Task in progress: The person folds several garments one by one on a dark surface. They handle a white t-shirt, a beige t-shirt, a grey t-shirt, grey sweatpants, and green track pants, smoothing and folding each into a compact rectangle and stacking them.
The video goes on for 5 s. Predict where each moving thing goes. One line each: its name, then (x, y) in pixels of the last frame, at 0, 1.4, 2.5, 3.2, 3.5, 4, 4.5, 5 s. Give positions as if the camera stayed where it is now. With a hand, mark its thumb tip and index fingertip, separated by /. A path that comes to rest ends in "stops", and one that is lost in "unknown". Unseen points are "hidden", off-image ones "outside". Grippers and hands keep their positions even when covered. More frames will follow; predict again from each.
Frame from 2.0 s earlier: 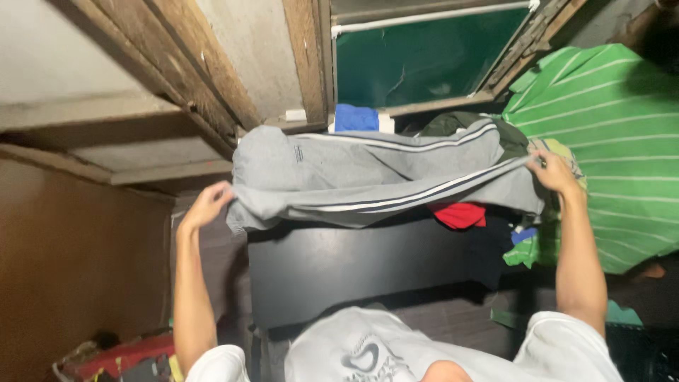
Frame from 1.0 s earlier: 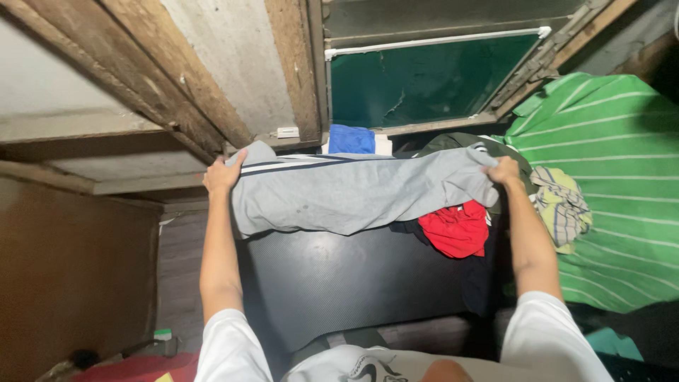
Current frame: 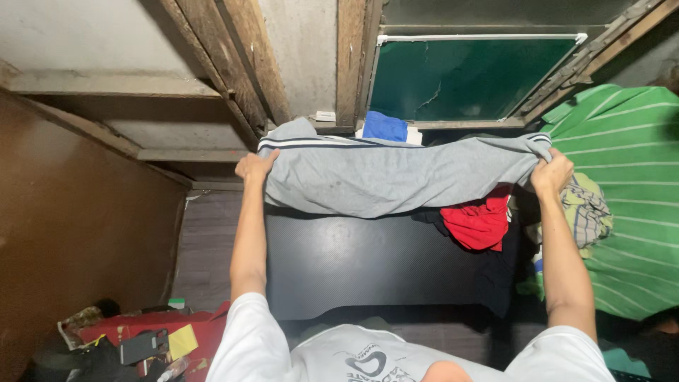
grey sweatpants: (393, 176) (404, 276) (396, 258) (403, 254) (404, 255) (403, 250) (407, 257) (337, 253)
left hand: (279, 153)/(256, 163) (288, 249)/(279, 238) (421, 253)/(413, 246) (314, 257)/(293, 226) (312, 260)/(292, 227) (313, 259)/(292, 230) (312, 257)/(292, 232) (281, 231)/(301, 232)
right hand: (541, 153)/(548, 144) (546, 246)/(555, 242) (528, 241)/(532, 222) (554, 237)/(564, 238) (576, 223)/(602, 237) (543, 243)/(552, 250) (574, 247)/(577, 257) (337, 226)/(343, 228)

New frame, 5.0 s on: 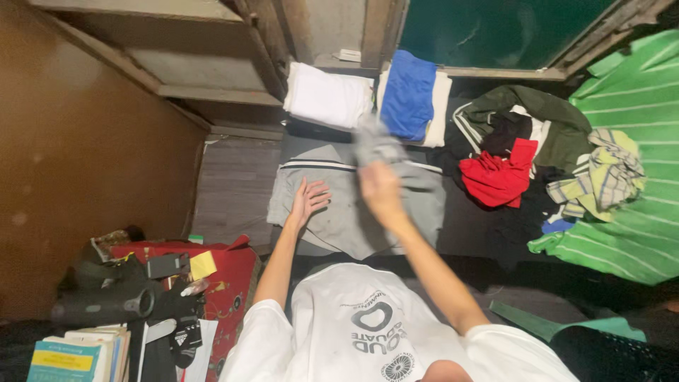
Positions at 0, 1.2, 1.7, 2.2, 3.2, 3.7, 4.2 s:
grey sweatpants: (359, 202) (337, 205) (337, 202) (335, 208) (334, 202) (335, 199) (348, 199)
left hand: (302, 176)/(322, 179) (288, 202)/(283, 195) (284, 219)/(283, 217) (283, 187)/(278, 183) (279, 198)/(272, 194) (312, 212)/(299, 181) (346, 223)/(342, 191)
right hand: (364, 172)/(370, 175) (393, 207)/(397, 191) (391, 205)/(385, 198) (378, 173)/(380, 171) (374, 234)/(379, 224) (394, 212)/(404, 218) (395, 192)/(406, 190)

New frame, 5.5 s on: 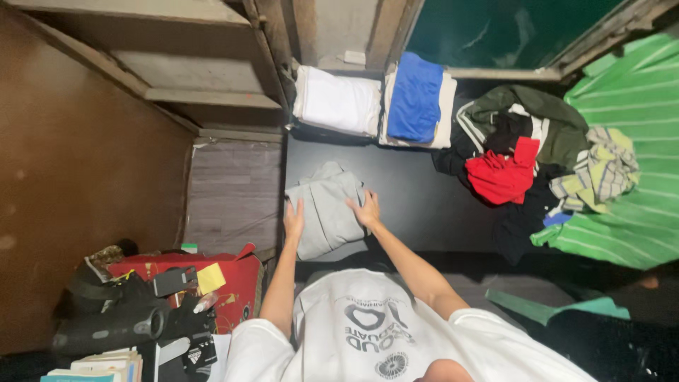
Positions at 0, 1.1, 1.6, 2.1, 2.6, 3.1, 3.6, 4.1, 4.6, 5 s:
grey sweatpants: (328, 211) (335, 217) (336, 218) (431, 104) (470, 70) (462, 84) (438, 93) stops
green track pants with white stripes: (527, 115) (527, 115) (527, 115) (527, 115) (527, 115) (518, 123) (569, 137) (491, 164) (450, 151) (439, 172)
left hand: (300, 197)/(290, 192) (343, 174)/(342, 174) (320, 200)/(302, 198) (394, 86)/(382, 82) (457, 97)/(446, 54) (454, 126)/(449, 75) (514, 141)/(507, 163) (593, 106)/(600, 131) (512, 77)/(535, 86) (396, 165)/(406, 186)
right hand: (344, 198)/(362, 185) (351, 192)/(354, 189) (348, 199)/(350, 197) (459, 104)/(454, 100) (477, 94)/(480, 89) (580, 138)/(587, 136) outside (532, 218)/(518, 211) (561, 168)/(554, 153) (592, 136)/(580, 117)

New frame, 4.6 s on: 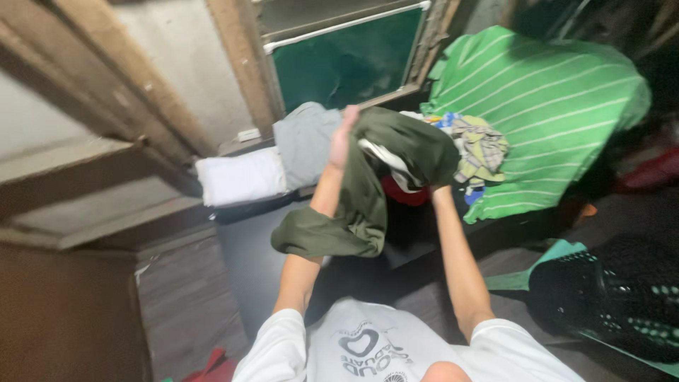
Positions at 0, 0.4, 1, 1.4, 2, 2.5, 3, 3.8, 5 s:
green track pants with white stripes: (368, 175) (369, 196) (313, 165) (304, 186) (311, 183) (354, 164) (348, 180) (297, 210) (394, 116)
left hand: (350, 108)/(370, 107) (323, 208)/(343, 221) (301, 209)/(290, 204) (240, 163)/(241, 152) (252, 191)/(243, 160) (304, 176)/(316, 156) (251, 216)/(269, 219) (218, 256)/(219, 260) (193, 70)/(197, 46)
right hand: (443, 150)/(434, 141) (433, 121)/(417, 112) (325, 178)/(311, 115) (323, 150)/(307, 129) (365, 120)/(346, 106) (406, 129)/(439, 80) unknown

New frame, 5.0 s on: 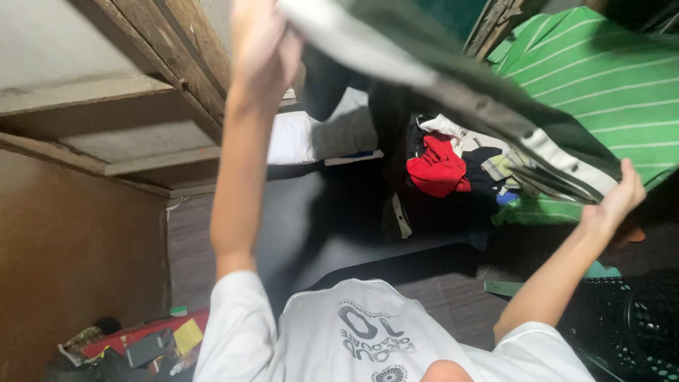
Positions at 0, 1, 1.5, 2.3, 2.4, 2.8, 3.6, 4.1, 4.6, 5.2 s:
green track pants with white stripes: (446, 95) (330, 228) (336, 224) (357, 205) (353, 209) (347, 213) (358, 205) (360, 205) (373, 202) (388, 200)
left hand: (236, 5)/outside (257, 234)/(242, 223) (259, 201)/(255, 200) (274, 198)/(256, 187) (264, 223)/(244, 220) (253, 263)/(258, 275) (260, 261)/(262, 262) (238, 255)/(246, 260) (244, 251)/(247, 253) (247, 207)/(242, 209)
right hand: (622, 162)/(613, 165) (390, 220)/(398, 216) (406, 191)/(406, 190) (463, 199)/(471, 196) (424, 244)/(425, 246) (381, 249)/(372, 254) (429, 222)/(456, 233) (490, 214)/(481, 223) (536, 198)/(532, 194) (539, 134)/(551, 128)

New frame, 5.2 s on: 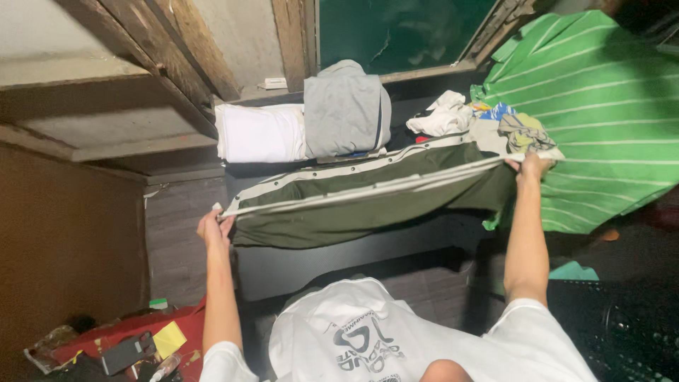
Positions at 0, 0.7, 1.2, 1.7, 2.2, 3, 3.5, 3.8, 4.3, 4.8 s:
green track pants with white stripes: (371, 199) (369, 189) (356, 192) (352, 191) (350, 198) (341, 208) (350, 209) (352, 208) (345, 209) (354, 210)
left hand: (219, 206)/(214, 207) (247, 208)/(219, 214) (255, 215)/(233, 223) (237, 214)/(230, 212) (226, 224)/(221, 224) (220, 239)/(211, 248) (233, 234)/(204, 250) (233, 237)/(207, 261) (223, 235)/(208, 252) (234, 243)/(225, 240)
right hand: (526, 141)/(538, 134) (468, 159)/(508, 161) (464, 158)/(471, 154) (460, 151)/(492, 139) (465, 161)/(490, 151) (447, 166)/(463, 151) (470, 153)/(492, 145) (417, 205)/(419, 224) (413, 180)/(404, 181) (437, 162)/(448, 165)

